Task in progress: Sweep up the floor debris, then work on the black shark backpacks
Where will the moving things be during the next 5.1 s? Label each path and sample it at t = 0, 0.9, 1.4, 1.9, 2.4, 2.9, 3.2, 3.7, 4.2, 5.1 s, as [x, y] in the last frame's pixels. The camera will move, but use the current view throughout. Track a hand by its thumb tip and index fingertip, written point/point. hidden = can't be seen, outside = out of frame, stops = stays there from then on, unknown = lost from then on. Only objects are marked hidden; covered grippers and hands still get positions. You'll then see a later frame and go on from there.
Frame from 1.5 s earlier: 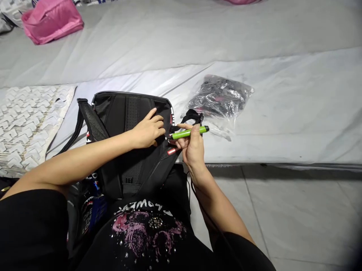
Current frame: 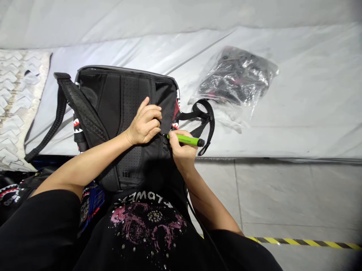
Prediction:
black shark backpack: [128, 128] [131, 130] [130, 148] [128, 170] [128, 164] [131, 155] [132, 154] [132, 150] [130, 150] [128, 152]
green pen-shaped tool: [186, 139] hidden hidden [152, 147] [143, 168] [146, 138] [148, 132] [147, 126] [146, 126] [145, 129]
left hand: [159, 132]/[156, 128] [154, 129]/[153, 121] unknown

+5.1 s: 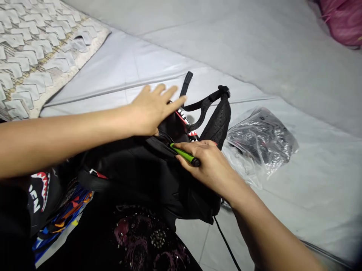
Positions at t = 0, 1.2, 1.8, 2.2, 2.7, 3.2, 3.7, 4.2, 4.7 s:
black shark backpack: [156, 167] [152, 169] [148, 167] [145, 166] [142, 167] [148, 162] [145, 163] [155, 171] [159, 175]
green pen-shaped tool: [184, 154] [159, 140] [155, 139] [153, 139] [148, 138] [247, 160] [254, 163] [259, 165] [264, 166]
left hand: [164, 135]/[187, 100] [141, 120]/[168, 95] [138, 121]/[155, 92] [138, 120]/[154, 92] [141, 116]/[151, 91] [143, 112]/[150, 89] [141, 112]/[150, 89] [142, 120]/[153, 90] [143, 122]/[154, 91]
right hand: [177, 155]/[171, 150] [153, 142]/[149, 133] [148, 140]/[146, 132] [147, 139]/[144, 132] [142, 136]/[145, 134] [248, 160]/[241, 149] [247, 160]/[248, 147] [243, 147]/[236, 143] [268, 158]/[263, 151]

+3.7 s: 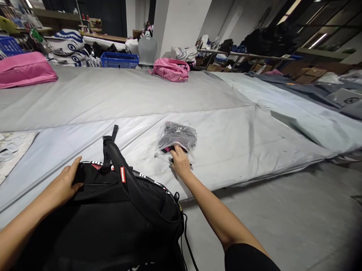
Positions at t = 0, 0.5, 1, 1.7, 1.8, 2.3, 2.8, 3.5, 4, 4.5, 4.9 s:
black shark backpack: [105, 218] [112, 219] [118, 219] [85, 247] [85, 247] [100, 227] [90, 228] [84, 225] [66, 238] [69, 232] [59, 265]
green pen-shaped tool: [174, 159] [182, 157] [175, 158] [137, 196] [129, 199] [114, 171] [123, 174] [87, 188] [78, 188] [144, 165] [137, 224]
small black card: hidden hidden [169, 154] [102, 191] [98, 201] [98, 172] hidden hidden hidden hidden hidden
left hand: [80, 176]/[80, 157] [80, 183]/[81, 157] [83, 183]/[82, 157] [87, 200]/[83, 200] [87, 204]/[85, 206] [72, 200]/[61, 180] [70, 205]/[52, 187] [66, 205]/[64, 197] [71, 204]/[53, 185] [71, 197]/[66, 177] [50, 212]/[57, 208]
right hand: [175, 158]/[170, 150] [167, 152]/[165, 152] [172, 152]/[169, 150] [126, 187]/[112, 178] [118, 194]/[105, 190] [112, 172]/[104, 171] [103, 187]/[103, 191] [83, 189]/[83, 188] [78, 191]/[70, 195] [128, 171]/[126, 178] [133, 247]/[123, 227]

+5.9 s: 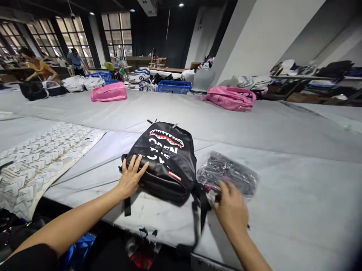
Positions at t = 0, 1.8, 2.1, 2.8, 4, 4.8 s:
black shark backpack: [163, 160] [178, 136] stops
black shark backpack: hidden outside outside [131, 200] [135, 199] [138, 198]
green pen-shaped tool: [218, 197] [182, 207] [185, 217] [162, 170] hidden [190, 209]
right hand: [220, 197]/[216, 182] [170, 202]/[165, 182] [177, 211]/[171, 191] [163, 172]/[154, 158] [172, 218]/[176, 198] [189, 205]/[182, 191]

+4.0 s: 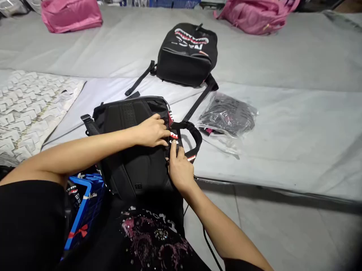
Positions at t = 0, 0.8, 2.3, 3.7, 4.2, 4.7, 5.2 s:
black shark backpack: [135, 149] [137, 146] [133, 143] [136, 146] [139, 173] [144, 174] [147, 170]
green pen-shaped tool: hidden [190, 146] [184, 148] [182, 150] [168, 155] [155, 167] [163, 153]
left hand: [167, 145]/[161, 136] [163, 148]/[163, 139] [163, 146]/[160, 143] [153, 138]/[152, 127] [144, 156]/[131, 147] [142, 134]/[142, 107] [148, 140]/[164, 111]
right hand: [170, 158]/[173, 143] [190, 142]/[182, 133] [173, 141]/[173, 144] [172, 148]/[172, 138] [154, 157]/[145, 148] [148, 164]/[143, 160] [156, 153]/[152, 144]

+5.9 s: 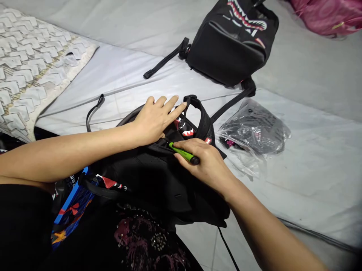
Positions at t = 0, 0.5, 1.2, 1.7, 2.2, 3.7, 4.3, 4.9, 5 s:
black shark backpack: [161, 172] [158, 171] [156, 172] [159, 172] [156, 171] [150, 167] [150, 166] [154, 166] [152, 163]
green pen-shaped tool: [184, 153] [179, 150] [177, 152] [161, 144] [161, 142] [150, 143] [147, 139] [152, 142] [146, 138]
left hand: [164, 132]/[186, 104] [164, 132]/[184, 105] [155, 136]/[177, 101] [144, 129]/[166, 96] [142, 131]/[165, 96] [137, 124]/[156, 100] stops
right hand: [176, 153]/[170, 147] [173, 152]/[166, 146] [171, 152]/[168, 149] [157, 144]/[151, 136] [155, 144]/[151, 137] [144, 139]/[141, 134] [144, 139]/[139, 133] [145, 140]/[141, 133] [143, 140]/[138, 132]

